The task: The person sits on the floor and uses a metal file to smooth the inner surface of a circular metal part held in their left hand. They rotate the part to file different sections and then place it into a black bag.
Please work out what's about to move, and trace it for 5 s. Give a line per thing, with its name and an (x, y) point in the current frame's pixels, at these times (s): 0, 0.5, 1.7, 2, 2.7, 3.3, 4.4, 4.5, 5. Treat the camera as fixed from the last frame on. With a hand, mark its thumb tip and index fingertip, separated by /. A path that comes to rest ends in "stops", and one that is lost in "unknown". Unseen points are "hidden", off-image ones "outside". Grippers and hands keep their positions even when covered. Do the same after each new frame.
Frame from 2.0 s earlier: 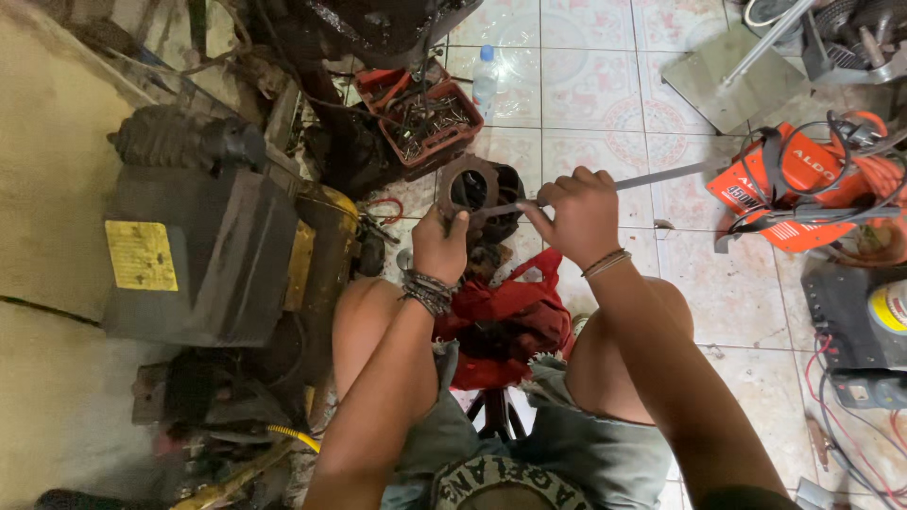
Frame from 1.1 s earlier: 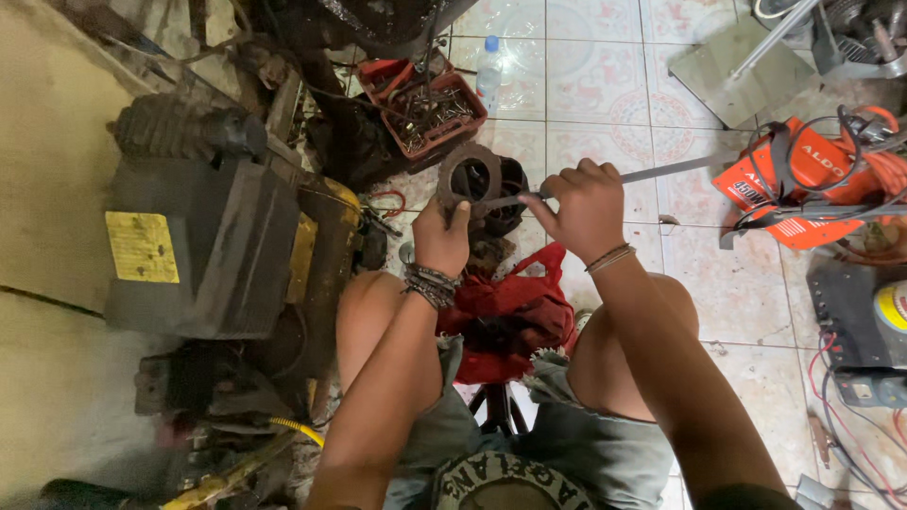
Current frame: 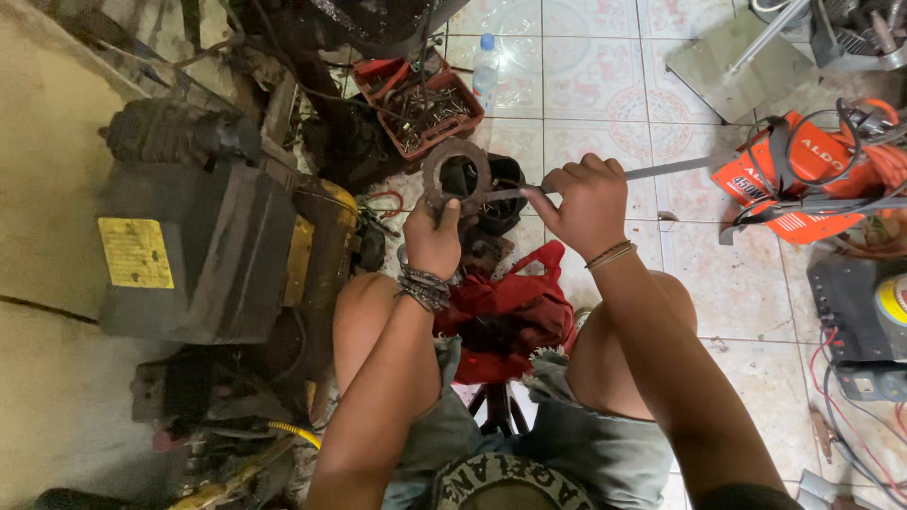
long flat metal file: (598, 178) (598, 177) (586, 181) (594, 179) (588, 182) (596, 180) (554, 204) (549, 201) (543, 212)
left hand: (448, 208)/(448, 209) (446, 208)/(449, 213) (453, 203)/(460, 218) (449, 203)/(455, 222) (454, 204)/(460, 225) (451, 204)/(456, 221) (449, 196)/(452, 205) stops
right hand: (527, 197)/(549, 201) (532, 195)/(554, 200) (512, 206)/(532, 207) (524, 199)/(545, 203) (512, 207)/(534, 206) (531, 197)/(552, 201) (529, 196)/(524, 196) (531, 192)/(526, 190) (510, 210)/(516, 214)

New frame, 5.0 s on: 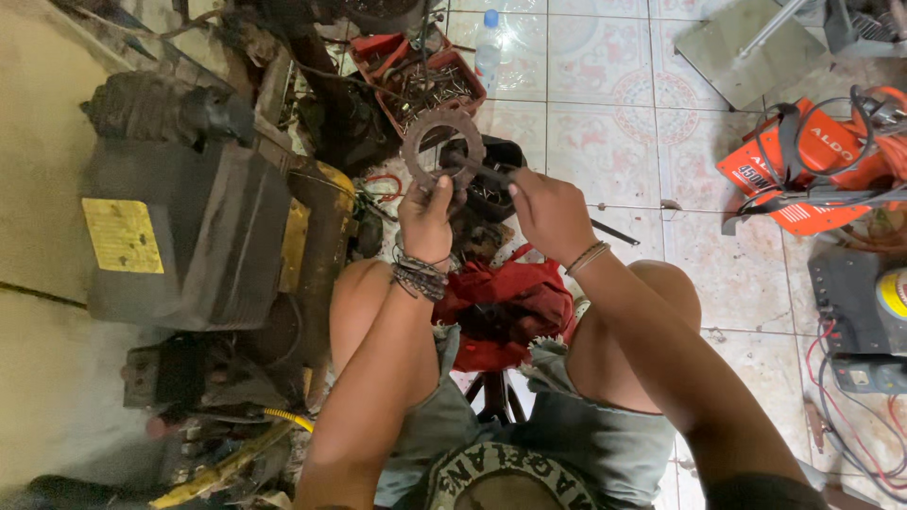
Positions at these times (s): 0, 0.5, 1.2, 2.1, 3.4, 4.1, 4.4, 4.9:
rusty toothed metal ring: (444, 149) (444, 148) (443, 146) (430, 148) stops
long flat metal file: (547, 200) (540, 193) (535, 194) (519, 202) (549, 197) (551, 196) (553, 205) (549, 208)
left hand: (443, 185)/(447, 192) (448, 189)/(458, 197) (444, 183)/(451, 184) (433, 181)/(441, 185) stops
right hand: (513, 197)/(519, 201) (517, 184)/(520, 185) (507, 190)/(512, 192) (477, 197)/(480, 188) (516, 193)/(522, 199) (518, 193)/(526, 198) (512, 204)/(520, 204) (508, 210)/(520, 217)

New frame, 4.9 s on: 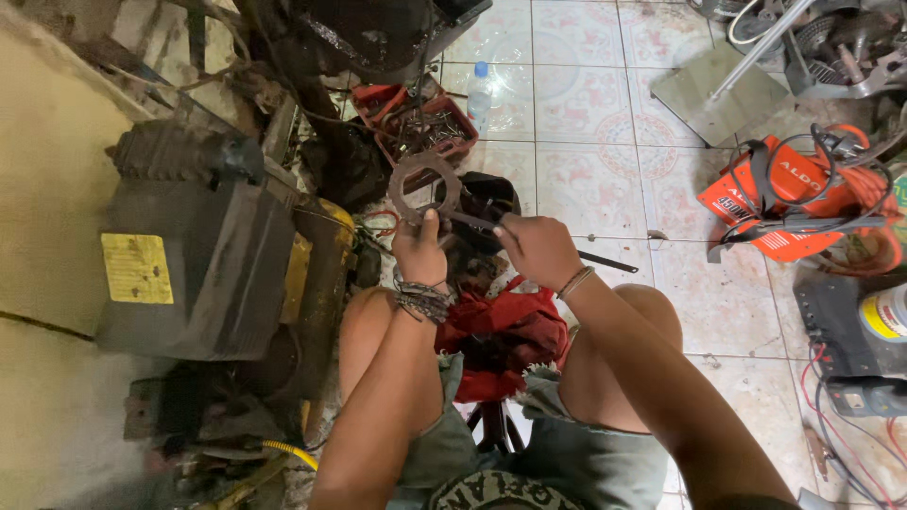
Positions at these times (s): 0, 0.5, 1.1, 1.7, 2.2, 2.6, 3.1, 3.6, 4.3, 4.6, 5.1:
rusty toothed metal ring: (424, 188) (428, 189) (427, 193) (428, 190) (451, 195) (457, 198) (439, 189) (432, 188) (440, 190) (454, 192) (445, 193)
long flat metal file: (540, 239) (548, 238) (549, 244) (551, 237) (556, 229) (549, 227) (531, 238) (522, 239) (513, 251) stops
left hand: (427, 216)/(433, 226) (428, 217)/(436, 222) (432, 222)/(435, 235) (427, 221)/(439, 231) (437, 217)/(453, 216) (454, 219)/(453, 225) (447, 219)/(439, 212) (444, 218)/(437, 212) (453, 220)/(446, 216) (459, 224)/(455, 218) (456, 223)/(447, 215)
right hand: (502, 242)/(514, 249) (511, 238)/(519, 242) (511, 246)/(517, 246) (514, 235)/(521, 238) (528, 223)/(532, 229) (531, 214)/(526, 221) (506, 239)/(506, 240) (506, 235)/(505, 228) (495, 241)/(493, 233) stops

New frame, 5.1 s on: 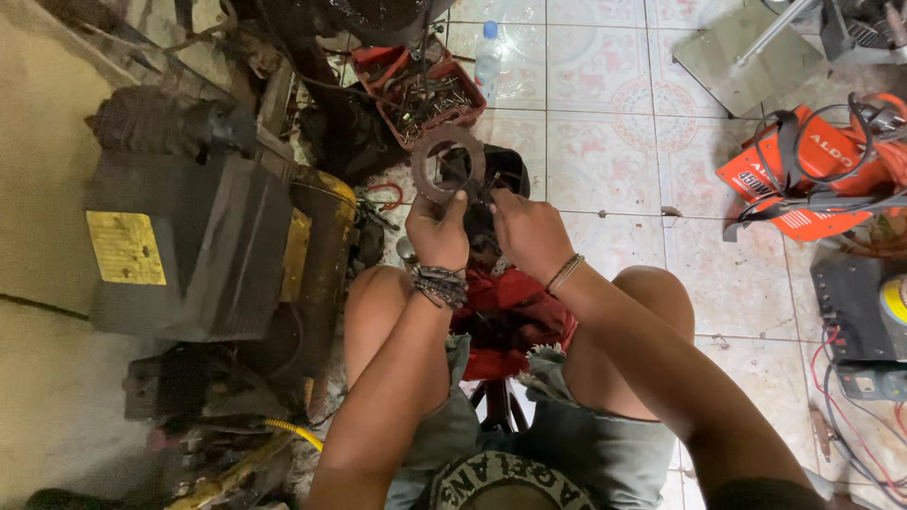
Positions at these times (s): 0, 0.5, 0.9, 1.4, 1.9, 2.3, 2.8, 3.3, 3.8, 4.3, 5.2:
rusty toothed metal ring: (448, 164) (407, 154) (405, 157) (431, 156) (434, 158) (430, 158) (434, 160) (434, 159) (435, 160) (430, 160) (445, 165)
long flat metal file: (520, 227) (525, 226) (524, 227) (510, 250) stops
left hand: (460, 198)/(450, 189) (423, 190)/(409, 180) (428, 187)/(412, 174) (448, 190)/(437, 193) (451, 194)/(437, 182) (450, 192)/(436, 178) (451, 197)/(438, 189) (451, 196)/(436, 184) (456, 196)/(438, 185) (449, 193)/(433, 183) (460, 201)/(447, 192)
right hand: (498, 217)/(496, 211) (503, 223)/(483, 196) (503, 228)/(481, 195) (506, 264)/(479, 223) (498, 266)/(474, 223) (499, 267)/(474, 224) (501, 269)/(476, 222) (503, 268)/(477, 221) (502, 267)/(478, 224) (500, 268)/(475, 223) (505, 266)/(482, 220)

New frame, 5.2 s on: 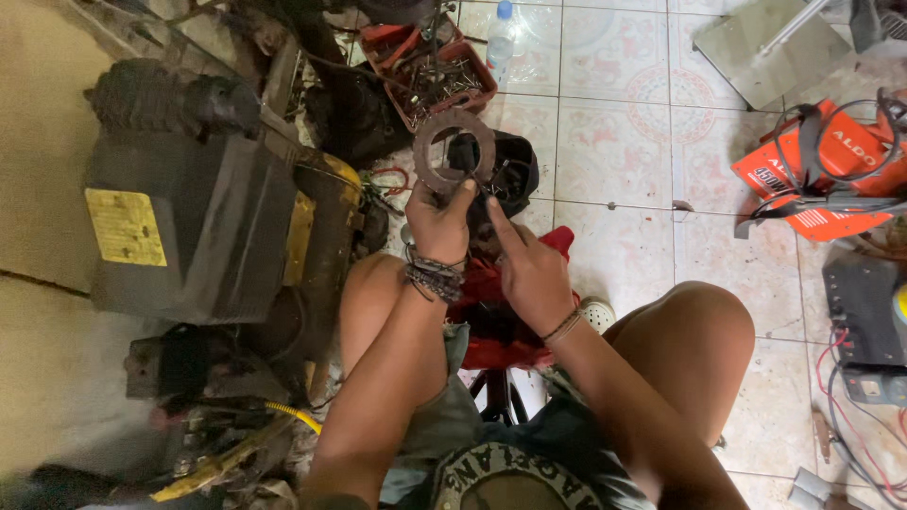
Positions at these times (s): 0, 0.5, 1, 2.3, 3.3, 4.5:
rusty toothed metal ring: (455, 152) (423, 142) (443, 142) (450, 147) stops
left hand: (469, 189)/(456, 179) (438, 174)/(429, 161) (450, 179)/(444, 167) (451, 189)/(443, 178) stops
right hand: (513, 258)/(492, 210) (517, 262)/(499, 215) (525, 246)/(510, 206) (525, 250)/(508, 202) (522, 252)/(502, 209) (520, 253)/(502, 212)

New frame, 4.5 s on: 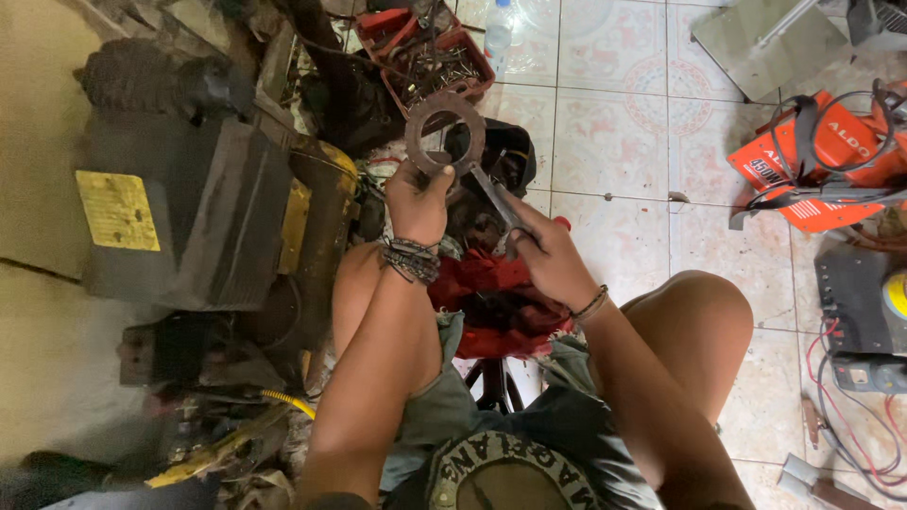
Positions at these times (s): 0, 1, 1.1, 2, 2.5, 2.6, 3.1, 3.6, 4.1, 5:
rusty toothed metal ring: (445, 135) (450, 141) (451, 140) (472, 146) (490, 156) (494, 158) (492, 154) (495, 153) (494, 153) (502, 158)
long flat metal file: (520, 231) (526, 231) (532, 228) (594, 184) (622, 164) (623, 166) (623, 174) (623, 178) (626, 179) (612, 188)
left hand: (446, 174)/(442, 170) (450, 176)/(447, 175) (450, 178)/(447, 173) (465, 177)/(463, 174) (476, 184)/(483, 175) (478, 183)/(486, 164) (495, 203)/(475, 156) (508, 196)/(450, 148) (510, 194)/(481, 159) (511, 207)/(483, 159)
right hand: (517, 240)/(499, 199) (525, 240)/(502, 196) (529, 235)/(508, 188) (533, 194)/(539, 194) (527, 202)/(537, 164) (528, 205)/(535, 165) (531, 200)/(536, 163) (531, 201)/(538, 163) (533, 199)/(545, 142) (538, 206)/(545, 158)

